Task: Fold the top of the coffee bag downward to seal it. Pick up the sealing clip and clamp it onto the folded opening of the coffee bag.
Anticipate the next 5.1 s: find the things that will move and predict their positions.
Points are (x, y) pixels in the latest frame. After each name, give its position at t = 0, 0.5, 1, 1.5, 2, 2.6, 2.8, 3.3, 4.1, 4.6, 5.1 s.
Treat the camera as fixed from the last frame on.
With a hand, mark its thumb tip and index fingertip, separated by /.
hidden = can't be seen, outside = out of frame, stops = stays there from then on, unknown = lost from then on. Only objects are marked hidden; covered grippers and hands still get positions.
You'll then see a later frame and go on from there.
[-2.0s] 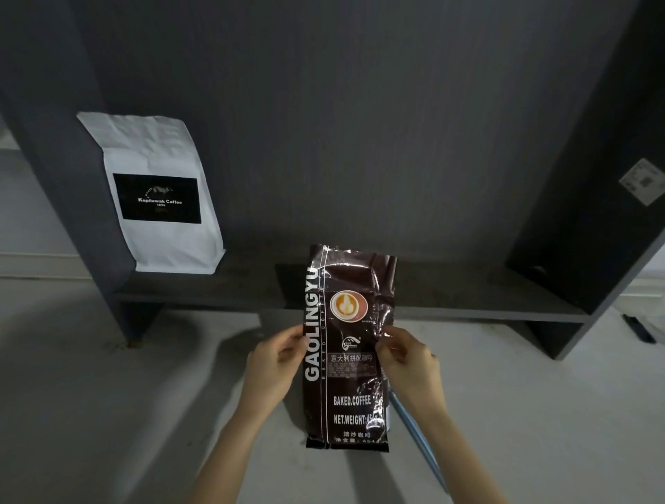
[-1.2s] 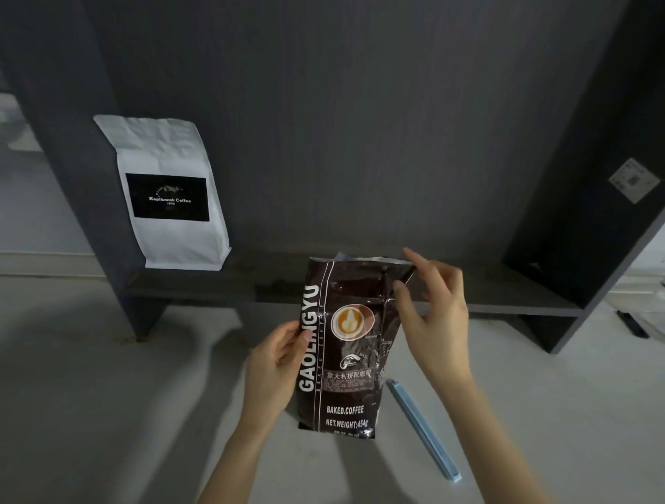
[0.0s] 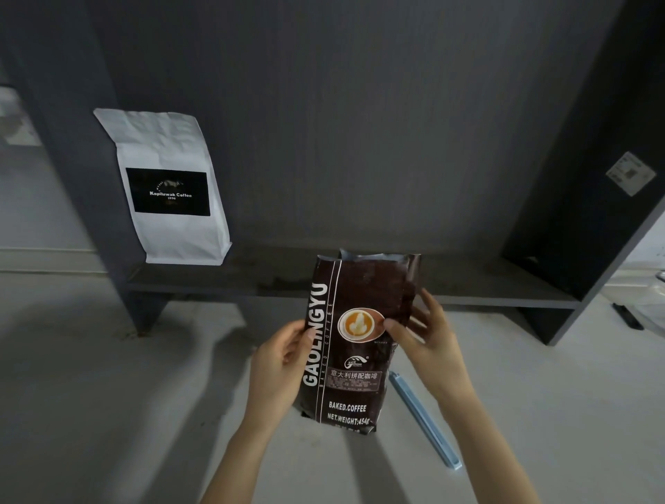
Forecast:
brown coffee bag: (353, 345) (358, 346) (360, 348) (355, 362) (354, 376) (353, 372) (353, 375) (345, 380) (342, 372) stops
light blue sealing clip: (425, 421) (425, 421) (425, 421) (425, 421) (425, 421) (425, 421) (425, 421) (425, 421) (425, 421) (419, 410) (418, 334)
left hand: (313, 331)/(320, 325) (316, 333)/(320, 317) (321, 308)/(324, 288) (314, 317)/(320, 310) (304, 322)/(321, 324) (331, 349)/(317, 308) (336, 353)/(332, 334) (322, 353)/(317, 354) (318, 347)/(318, 343) (318, 352)/(319, 342) (319, 356)/(313, 325)
right hand: (385, 322)/(412, 287) (396, 329)/(399, 324) (400, 335)/(398, 327) (400, 331)/(403, 307) (417, 332)/(397, 335) (378, 364)/(389, 321) (378, 362)/(383, 335) (374, 358)/(389, 370) (421, 412)/(424, 389) (428, 424)/(418, 402) (424, 352)/(421, 327)

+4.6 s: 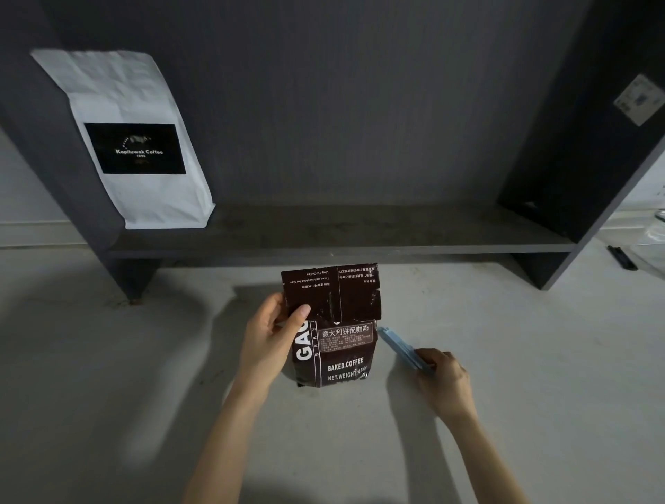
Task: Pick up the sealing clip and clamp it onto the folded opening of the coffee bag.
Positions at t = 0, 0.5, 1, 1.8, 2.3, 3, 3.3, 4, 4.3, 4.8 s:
light blue sealing clip: (412, 357) (404, 283) (340, 309) (330, 328) (345, 328) (404, 278) (390, 279) (324, 277) (298, 279) (304, 282)
left hand: (309, 308)/(308, 297) (309, 311)/(301, 280) (313, 304)/(316, 286) (302, 287)/(321, 291) (296, 283)/(315, 287) (304, 305)/(291, 265) (302, 311)/(299, 284) stops
right hand: (422, 370)/(413, 351) (416, 301)/(412, 276) (381, 316)/(366, 289) (362, 332)/(351, 300) (380, 344)/(374, 328) (468, 294)/(453, 289) (459, 291)/(443, 286) (395, 271)/(384, 261) (371, 268)/(361, 260) (375, 276)/(366, 267)

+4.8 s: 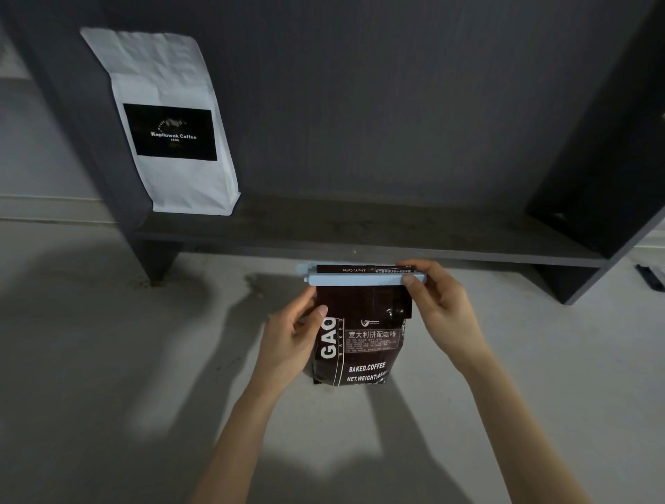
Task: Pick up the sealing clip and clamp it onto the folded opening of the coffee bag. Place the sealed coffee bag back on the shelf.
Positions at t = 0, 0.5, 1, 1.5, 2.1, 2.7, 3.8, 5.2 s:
brown coffee bag: (359, 325) (362, 330) (363, 331) (360, 335) (358, 335) (359, 337) (364, 331) (338, 240)
light blue sealing clip: (364, 277) (364, 284) (365, 286) (367, 288) (365, 286) (368, 289) (369, 287) (337, 176)
left hand: (325, 308)/(319, 278) (332, 299)/(327, 267) (332, 289)/(337, 276) (332, 288)/(339, 278) (332, 289)/(337, 277) (327, 290)/(333, 278) (327, 298)/(328, 281) (305, 263)/(298, 226)
right hand: (404, 277)/(395, 268) (408, 282)/(403, 276) (373, 270)/(367, 237) (339, 282)/(334, 268) (341, 281)/(337, 268) (342, 285)/(338, 273) (397, 269)/(404, 238) (368, 263)/(370, 233)

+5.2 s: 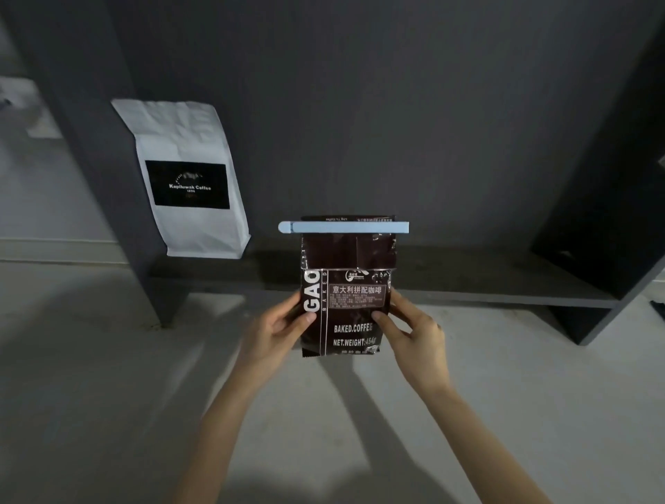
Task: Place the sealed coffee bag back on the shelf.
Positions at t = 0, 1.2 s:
brown coffee bag: (346, 288) (293, 211)
light blue sealing clip: (344, 227) (290, 158)
left hand: (313, 311)/(307, 275) (268, 228)/(267, 215)
right hand: (376, 310)/(377, 280) (317, 226)/(323, 206)

